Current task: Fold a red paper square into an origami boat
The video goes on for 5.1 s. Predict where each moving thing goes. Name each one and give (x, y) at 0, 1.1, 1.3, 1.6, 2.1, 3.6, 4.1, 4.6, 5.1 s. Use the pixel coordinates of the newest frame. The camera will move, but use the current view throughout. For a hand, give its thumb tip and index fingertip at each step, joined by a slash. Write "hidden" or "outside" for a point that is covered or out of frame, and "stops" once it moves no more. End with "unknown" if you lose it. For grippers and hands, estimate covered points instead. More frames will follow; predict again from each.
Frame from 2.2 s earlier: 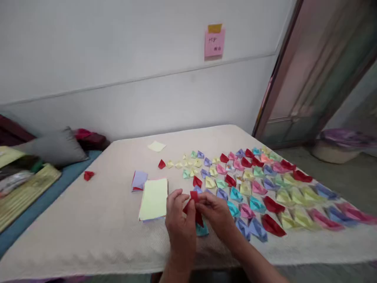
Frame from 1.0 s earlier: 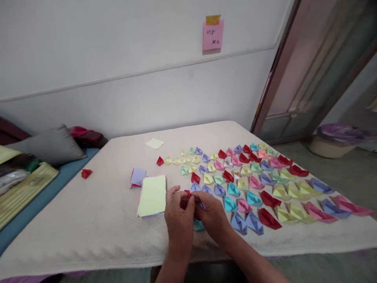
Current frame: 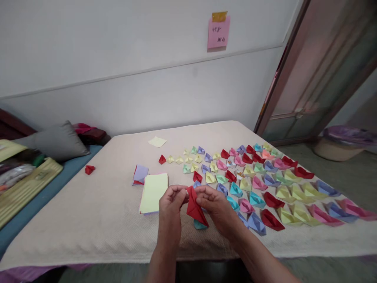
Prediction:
red origami paper: (195, 207) (196, 210) (196, 211) (197, 212) (198, 212) (189, 200) (194, 203) (189, 198) (195, 201)
left hand: (185, 189)/(186, 188) (189, 195)/(193, 195) (188, 193)/(186, 191) (189, 196)/(191, 192) (189, 195)/(191, 203) (187, 194)/(189, 196) (196, 202)/(195, 192) (189, 195)/(186, 184) (193, 197)/(193, 193)
right hand: (196, 198)/(193, 192) (195, 199)/(192, 192) (195, 201)/(192, 192) (195, 202)/(192, 192) (195, 205)/(193, 193) (195, 199)/(193, 204) (198, 198)/(198, 196) (196, 199)/(198, 199) (199, 196)/(202, 197)

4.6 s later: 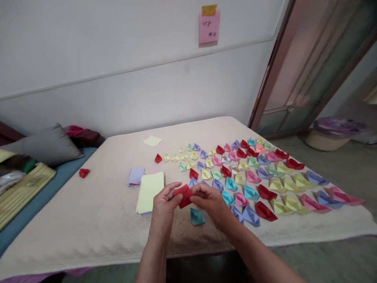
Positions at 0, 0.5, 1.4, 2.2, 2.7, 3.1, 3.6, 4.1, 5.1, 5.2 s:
red origami paper: (184, 196) (191, 198) (189, 193) (189, 191) (192, 187) (185, 185) (188, 189) (185, 194) (183, 191) (183, 191)
left hand: (184, 193)/(181, 182) (188, 195)/(188, 190) (187, 198)/(189, 195) (186, 192)/(179, 182) (195, 197)/(193, 188) (184, 190)/(183, 191) (181, 187)/(182, 186) (185, 192)/(182, 189) stops
right hand: (191, 197)/(193, 197) (194, 193)/(197, 194) (199, 196)/(193, 198) (197, 193)/(196, 194) (198, 189)/(198, 188) (199, 186)/(200, 179) (194, 191)/(192, 191) (194, 193)/(191, 190) (197, 196)/(191, 197) (198, 197)/(194, 190)

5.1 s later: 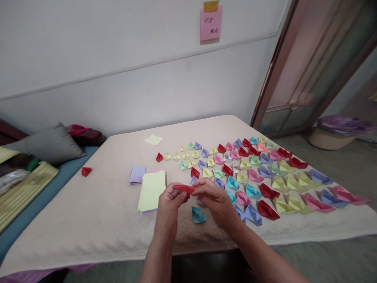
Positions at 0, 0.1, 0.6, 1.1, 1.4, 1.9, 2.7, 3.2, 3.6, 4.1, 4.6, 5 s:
red origami paper: (184, 189) (185, 189) (187, 191) (192, 189) (192, 190) (194, 194) (194, 194) (194, 192) (196, 191) (189, 190) (192, 189) (192, 192)
left hand: (189, 192)/(188, 188) (187, 191)/(186, 188) (192, 193)/(188, 186) (193, 193)/(190, 185) (193, 194)/(191, 185) (187, 189)/(190, 186) (189, 193)/(187, 189) (196, 198)/(194, 186) (193, 196)/(198, 190) (184, 190)/(187, 192) (187, 190)/(191, 195) (184, 189)/(183, 185)
right hand: (199, 194)/(192, 196) (200, 196)/(195, 188) (197, 189)/(196, 193) (196, 192)/(196, 190) (195, 193)/(194, 193) (197, 191)/(199, 199) (198, 189)/(198, 192) (198, 188)/(198, 190) (198, 188)/(198, 189) (195, 195)/(193, 193) (196, 192)/(195, 193) (198, 196)/(198, 198)

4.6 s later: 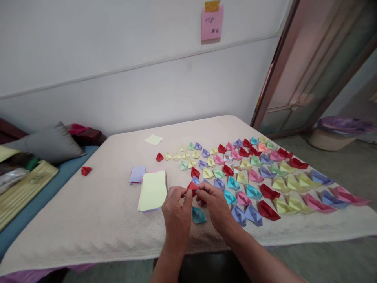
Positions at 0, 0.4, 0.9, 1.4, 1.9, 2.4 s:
red origami paper: (192, 189) (192, 192) (193, 197) (193, 200) (191, 196) (194, 190)
left hand: (188, 190)/(191, 195) (184, 189)/(183, 185) (190, 196)/(186, 187) (191, 197)/(186, 189) (189, 193)/(185, 187) (195, 190)/(189, 183)

